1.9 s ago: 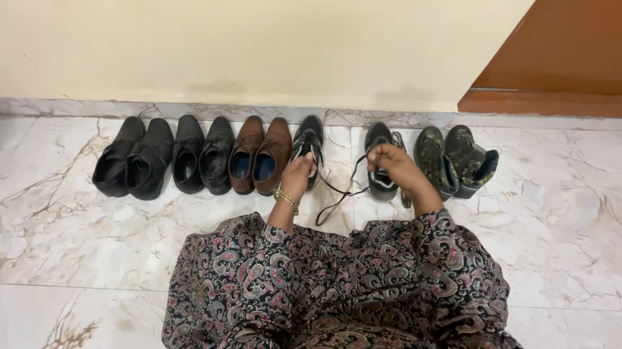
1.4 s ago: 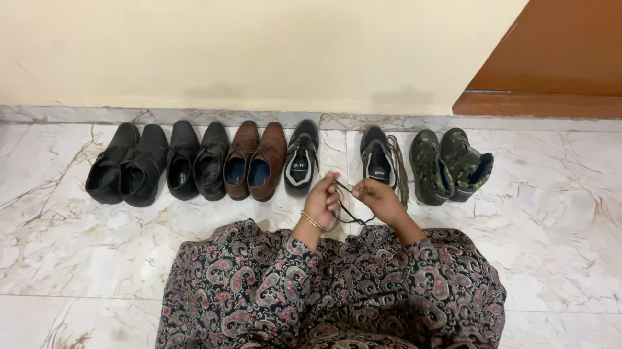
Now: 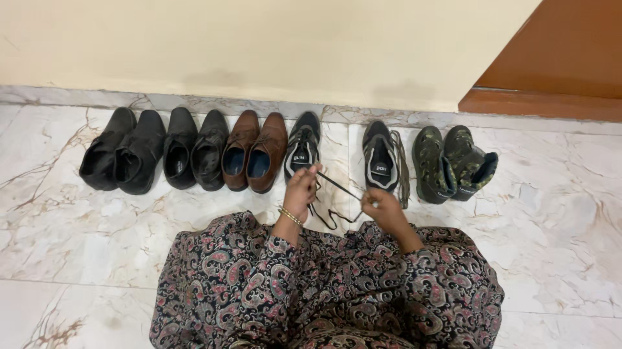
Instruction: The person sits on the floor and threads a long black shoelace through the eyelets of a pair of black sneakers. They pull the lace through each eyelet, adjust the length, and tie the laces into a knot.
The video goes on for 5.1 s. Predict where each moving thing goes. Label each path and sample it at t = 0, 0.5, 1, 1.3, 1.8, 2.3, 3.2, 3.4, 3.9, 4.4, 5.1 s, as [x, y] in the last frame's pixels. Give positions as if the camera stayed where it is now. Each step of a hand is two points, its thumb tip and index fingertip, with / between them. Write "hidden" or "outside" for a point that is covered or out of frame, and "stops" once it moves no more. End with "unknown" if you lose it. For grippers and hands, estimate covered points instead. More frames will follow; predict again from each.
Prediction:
black shoelace: [340, 194] [328, 183] [322, 195] [324, 211] [320, 210] [309, 202] [321, 213] [329, 188] [377, 185] [310, 206] [275, 188]
left hand: [314, 167]/[321, 171] [260, 167]/[268, 167] [252, 166]/[260, 166] [270, 170]/[278, 168] [280, 177]/[286, 177] [281, 177]/[288, 176] [313, 178]/[302, 161] [321, 185]/[331, 191] [266, 203]/[271, 218] [297, 183]/[306, 185] [286, 169]/[285, 174]
right hand: [363, 204]/[364, 206] [395, 192]/[392, 198] [408, 206]/[415, 211] [374, 205]/[374, 199] [331, 208]/[330, 207] [307, 208]/[306, 197] [312, 176]/[308, 172] [367, 140]/[365, 135] [483, 142]/[485, 146] [322, 223]/[324, 218] [295, 177]/[304, 176]

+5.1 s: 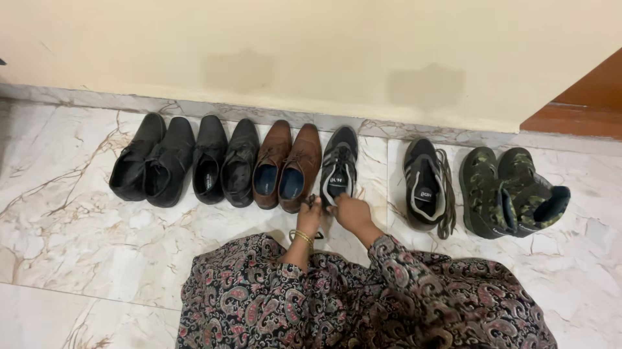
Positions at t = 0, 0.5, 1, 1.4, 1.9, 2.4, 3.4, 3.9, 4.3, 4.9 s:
black and gray sneaker: [339, 167] [368, 241] [373, 243] [375, 246] [377, 245] [378, 246] [374, 245] [377, 248] [377, 248] [386, 247]
black shoelace: [308, 221] [333, 186] [338, 214] stops
black shoelace: [340, 160] [372, 237] [378, 237] [379, 240] [382, 243] [382, 235] [370, 243] [381, 241] [380, 242] [391, 243]
left hand: [319, 198]/[317, 202] [349, 195]/[336, 188] [354, 242]/[354, 229] [377, 247]/[380, 243] [380, 249]/[377, 245] [373, 240]/[367, 230] [331, 222]/[305, 209] [352, 235]/[349, 229] [268, 207]/[246, 207] [388, 255]/[387, 252]
right hand: [330, 211]/[340, 209] [372, 305]/[378, 296] [389, 252]/[389, 246] [384, 252]/[386, 248] [386, 251]/[389, 249] [394, 250]/[401, 242] [383, 258]/[388, 249] [417, 238]/[416, 234] [466, 229]/[465, 227] [399, 262]/[405, 257]

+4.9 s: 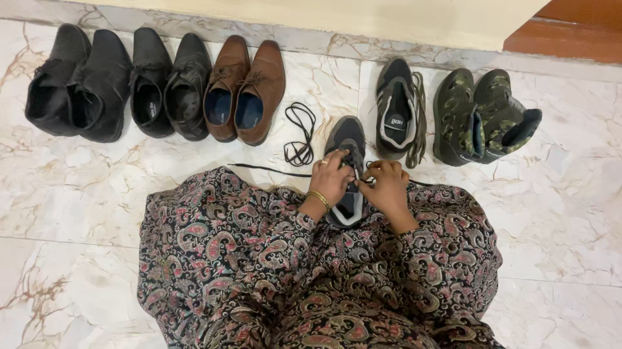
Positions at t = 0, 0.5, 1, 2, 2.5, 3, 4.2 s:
black and gray sneaker: [347, 171] [336, 167] [338, 167] [337, 168] [335, 168] [334, 169] [340, 170]
black shoelace: [352, 167] [341, 160] [343, 161] [341, 161] [327, 160] [332, 156] [340, 161]
left hand: [349, 179]/[348, 176] [330, 167]/[330, 159] [344, 174]/[341, 170] [344, 177]/[340, 173] [291, 143]/[287, 145] [333, 181]/[318, 155] [330, 183]/[323, 178]
right hand: [359, 185]/[365, 180] [350, 186]/[356, 170] [351, 183]/[354, 166] [353, 183]/[355, 169] [355, 184]/[357, 168] [350, 186]/[345, 162] [340, 181]/[342, 178]

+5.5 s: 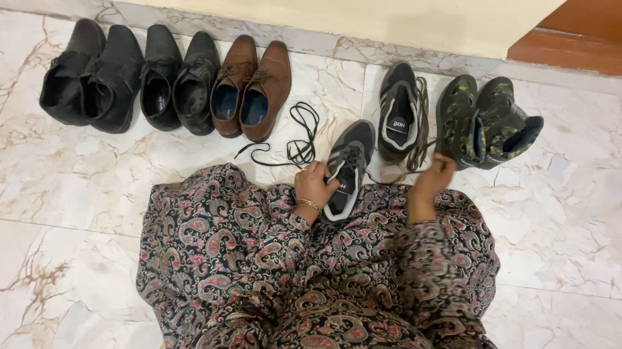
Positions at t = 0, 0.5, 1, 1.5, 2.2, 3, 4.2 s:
black shoelace: [358, 163] [354, 158] [356, 161] [343, 155] [327, 156] [338, 152] [336, 154]
left hand: [335, 181]/[328, 176] [342, 185]/[337, 167] [347, 166]/[344, 163] [344, 164]/[337, 159] [275, 137]/[274, 138] [342, 167]/[337, 165] [326, 171]/[314, 144]
right hand: [431, 156]/[432, 155] [380, 157]/[391, 151] [361, 182]/[368, 162] [357, 180]/[363, 168] [356, 180]/[360, 170] [356, 179]/[360, 169] [365, 175]/[369, 164]

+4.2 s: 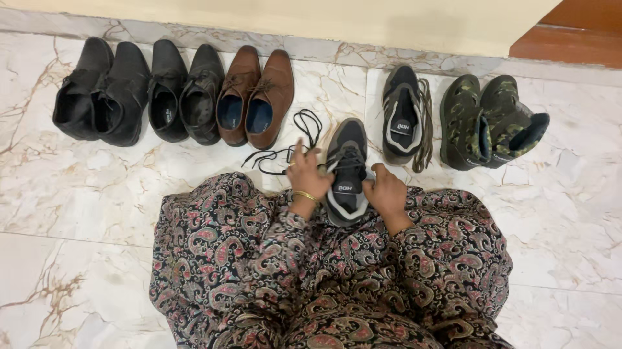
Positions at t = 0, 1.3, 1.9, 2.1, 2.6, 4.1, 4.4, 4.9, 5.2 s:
black shoelace: [340, 160] [352, 162] [351, 163] [360, 166] [352, 161] [345, 156] [349, 155] [339, 158] [349, 155]
left hand: [331, 177]/[318, 151] [333, 180]/[326, 176] [336, 180]/[326, 177] [336, 180]/[326, 177] [337, 177]/[327, 174] [339, 174]/[343, 161] [345, 167]/[344, 161] [299, 146]/[295, 142] [347, 171]/[344, 164]
right hand: [370, 179]/[373, 168] [391, 159]/[391, 158] [367, 165]/[367, 166] [429, 149]/[430, 149] [342, 175]/[345, 171] [349, 180]/[360, 175] [350, 179]/[358, 172] [355, 179]/[359, 168] [356, 178]/[361, 166]

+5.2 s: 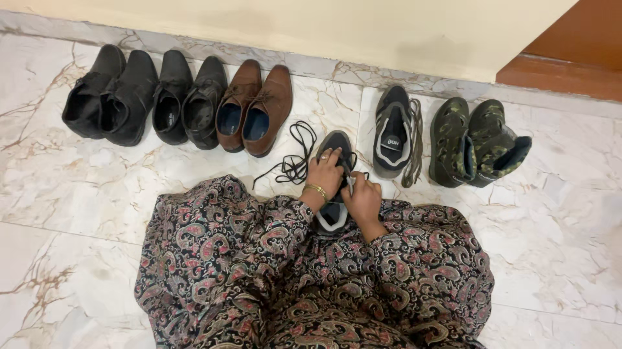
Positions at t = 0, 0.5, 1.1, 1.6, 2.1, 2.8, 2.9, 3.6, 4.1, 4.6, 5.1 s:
black shoelace: [342, 164] [320, 162] [336, 160] [303, 166] [273, 166] [273, 166] [273, 166] [336, 165] [329, 161] [355, 162] [332, 153]
left hand: [340, 179]/[338, 172] [266, 149]/[261, 150] [339, 179]/[335, 176] [245, 135]/[244, 136] [325, 168]/[306, 146] [314, 173]/[307, 162] [316, 175]/[312, 166] stops
right hand: [347, 186]/[353, 175] [348, 187]/[355, 178] [343, 186]/[347, 178] [348, 186]/[350, 174] [346, 186]/[350, 172] [346, 184]/[349, 173] [343, 185]/[347, 171] [384, 172]/[378, 166] [327, 172]/[330, 169] [400, 156]/[415, 152] [338, 158]/[341, 155]

